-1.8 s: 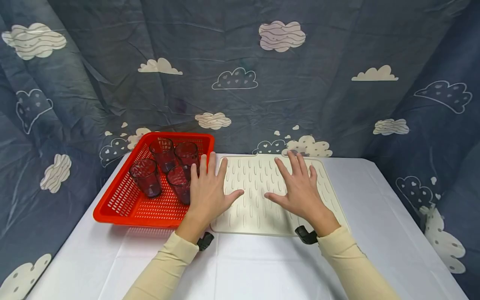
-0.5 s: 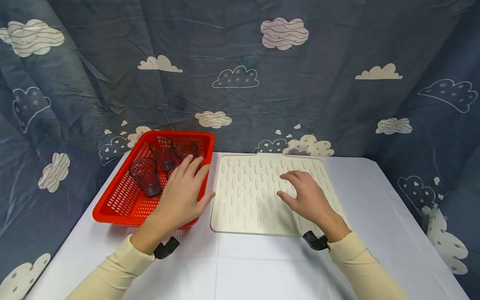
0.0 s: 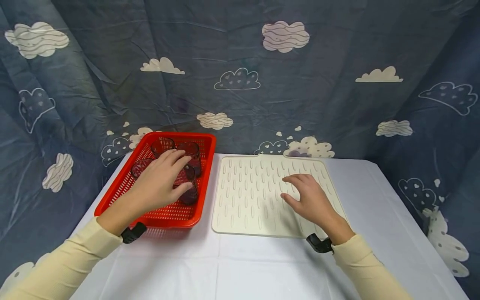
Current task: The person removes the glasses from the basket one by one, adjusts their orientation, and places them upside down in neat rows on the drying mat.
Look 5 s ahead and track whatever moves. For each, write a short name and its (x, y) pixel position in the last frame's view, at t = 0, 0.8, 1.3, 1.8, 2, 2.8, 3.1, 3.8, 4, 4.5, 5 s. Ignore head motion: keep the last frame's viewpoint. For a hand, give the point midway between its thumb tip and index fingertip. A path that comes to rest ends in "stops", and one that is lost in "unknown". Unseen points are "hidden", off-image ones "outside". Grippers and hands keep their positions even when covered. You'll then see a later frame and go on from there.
smoky gray drinking glass: (187, 186) (187, 186) (187, 186) (187, 184) (187, 185) (180, 181) (171, 176) (170, 170) (174, 173) (183, 173) (200, 168)
left hand: (198, 171) (194, 173) (195, 177) (197, 178) (197, 180) (187, 173) (176, 166) (167, 158) (171, 161) (174, 160) (187, 158)
right hand: (289, 187) (290, 184) (289, 191) (291, 194) (292, 195) (299, 194) (299, 195) (298, 197) stops

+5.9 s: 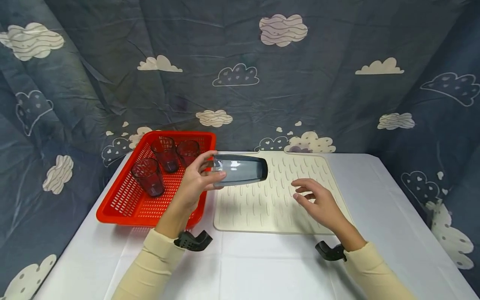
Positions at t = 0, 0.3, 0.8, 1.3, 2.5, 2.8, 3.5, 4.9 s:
smoky gray drinking glass: (239, 169) (247, 172) (263, 183) (265, 186) (266, 192) (266, 192) (279, 186) (300, 169)
left hand: (229, 162) (236, 165) (252, 176) (253, 179) (254, 184) (254, 184) (247, 188) (246, 186)
right hand: (299, 188) (300, 188) (303, 189) (297, 188) (288, 191) (286, 192) (300, 185) (317, 160)

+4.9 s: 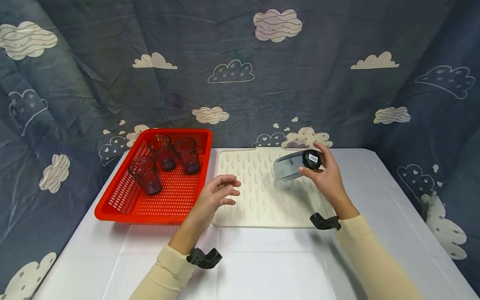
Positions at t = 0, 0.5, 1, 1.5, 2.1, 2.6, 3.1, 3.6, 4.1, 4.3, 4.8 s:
smoky gray drinking glass: (296, 164) (302, 161) (306, 153) (309, 152) (315, 151) stops
left hand: (242, 182) (245, 183) (249, 187) (255, 191) (260, 195) (260, 197) (261, 197) (263, 198) (262, 199) (261, 198) (257, 197)
right hand: (312, 155) (315, 150) (318, 141) (318, 140) (323, 138) (323, 140) (325, 141) (324, 140) (323, 140) (324, 139) (327, 134)

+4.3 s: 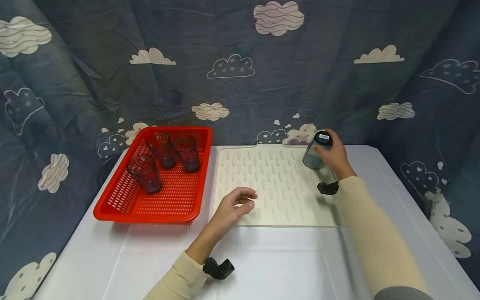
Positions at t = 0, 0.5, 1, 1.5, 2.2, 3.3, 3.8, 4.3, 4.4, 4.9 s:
left hand: (262, 198) (257, 196) (246, 201) (218, 192) (172, 168) (159, 165) (156, 167) stops
right hand: (326, 136) (329, 131) (331, 146) (330, 165) (321, 181) (310, 195) (309, 195) (305, 191) stops

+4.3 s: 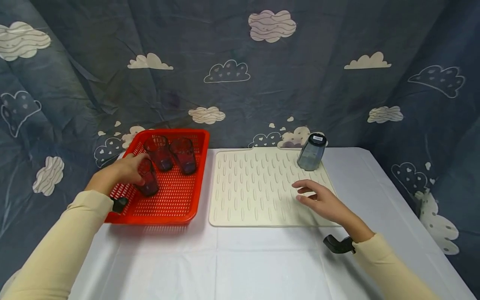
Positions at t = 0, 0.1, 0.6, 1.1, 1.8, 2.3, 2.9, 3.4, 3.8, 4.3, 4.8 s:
smoky gray drinking glass: (145, 177) (145, 177) (145, 177) (137, 172) (134, 162) (143, 154) (180, 166) (203, 173) (216, 174) (233, 180) (249, 186)
left hand: (155, 170) (155, 171) (154, 170) (144, 168) (138, 157) (142, 149) (174, 160) (195, 168) (207, 170) (225, 175) (239, 181)
right hand: (300, 191) (299, 191) (302, 191) (303, 191) (304, 194) (303, 194) (297, 192) (295, 189) (294, 189) (293, 187) (291, 186)

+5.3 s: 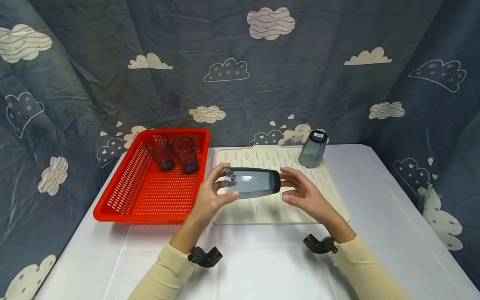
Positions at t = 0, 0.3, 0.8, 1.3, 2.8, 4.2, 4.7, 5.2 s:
smoky gray drinking glass: (253, 182) (255, 182) (257, 185) (257, 184) (272, 158) (273, 147) (276, 144) (283, 146)
right hand: (287, 182) (282, 182) (278, 183) (277, 180) (291, 152) (287, 135) (285, 132) (293, 129)

